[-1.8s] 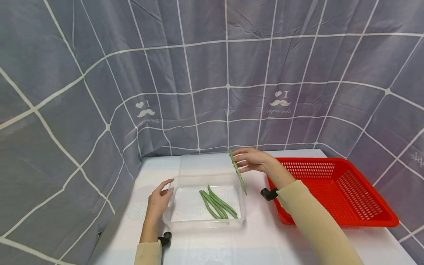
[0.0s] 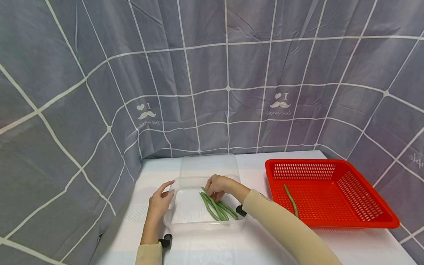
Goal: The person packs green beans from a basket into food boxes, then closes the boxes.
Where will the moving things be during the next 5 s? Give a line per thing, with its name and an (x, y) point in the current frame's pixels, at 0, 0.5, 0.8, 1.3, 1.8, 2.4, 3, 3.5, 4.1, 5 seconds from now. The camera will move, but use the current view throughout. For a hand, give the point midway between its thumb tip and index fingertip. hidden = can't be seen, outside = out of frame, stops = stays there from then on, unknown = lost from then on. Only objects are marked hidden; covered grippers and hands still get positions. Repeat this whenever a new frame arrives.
right hand: (204, 195) (206, 200) (206, 200) (209, 186) (224, 167) (250, 159) (269, 161) (279, 167) (290, 180) (287, 193)

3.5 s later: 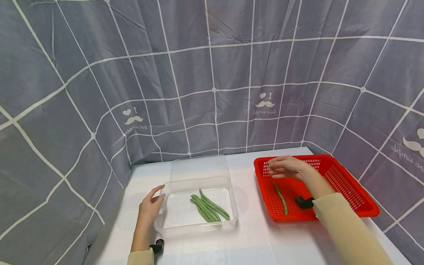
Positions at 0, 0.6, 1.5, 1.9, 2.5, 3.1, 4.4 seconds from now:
green bean: (282, 198) (282, 198) (282, 198) (281, 197) (280, 198) (276, 192) (242, 179)
right hand: (266, 165) (278, 177) (275, 190) (274, 191) (274, 190) (269, 182) (235, 167)

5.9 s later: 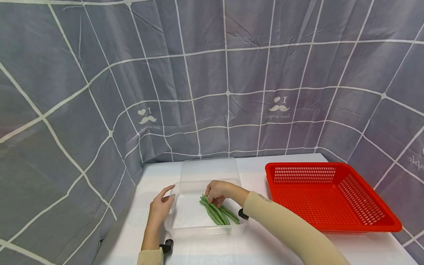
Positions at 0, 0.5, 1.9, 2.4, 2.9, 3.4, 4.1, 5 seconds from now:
left hand: (170, 191) (170, 191) (154, 166) (161, 157) (170, 156) (173, 157) (180, 165) (182, 172)
right hand: (205, 201) (206, 205) (233, 156) (237, 156) (239, 158) (234, 160) (231, 161) (231, 166)

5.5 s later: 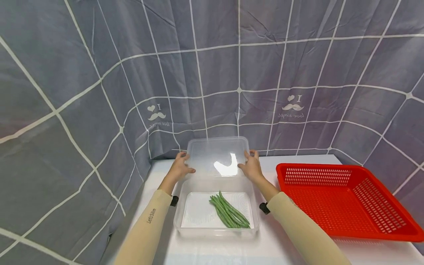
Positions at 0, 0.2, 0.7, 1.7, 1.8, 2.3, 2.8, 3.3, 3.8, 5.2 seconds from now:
translucent plastic lid: (218, 157) (218, 153) (220, 161) (217, 195) (218, 196) stops
left hand: (189, 162) (188, 158) (185, 164) (182, 201) (182, 202) (183, 206) (182, 209) (177, 189) (188, 159) (196, 176)
right hand: (240, 157) (241, 154) (247, 161) (248, 196) (247, 197) (247, 201) (247, 203) (249, 186) (239, 164) (234, 174)

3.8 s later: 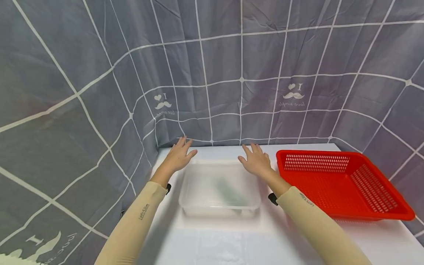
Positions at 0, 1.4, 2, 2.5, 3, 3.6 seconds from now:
left hand: (192, 146) (200, 162) (201, 162) (204, 160) (208, 180) (209, 182)
right hand: (240, 151) (236, 161) (235, 160) (232, 157) (228, 180) (227, 181)

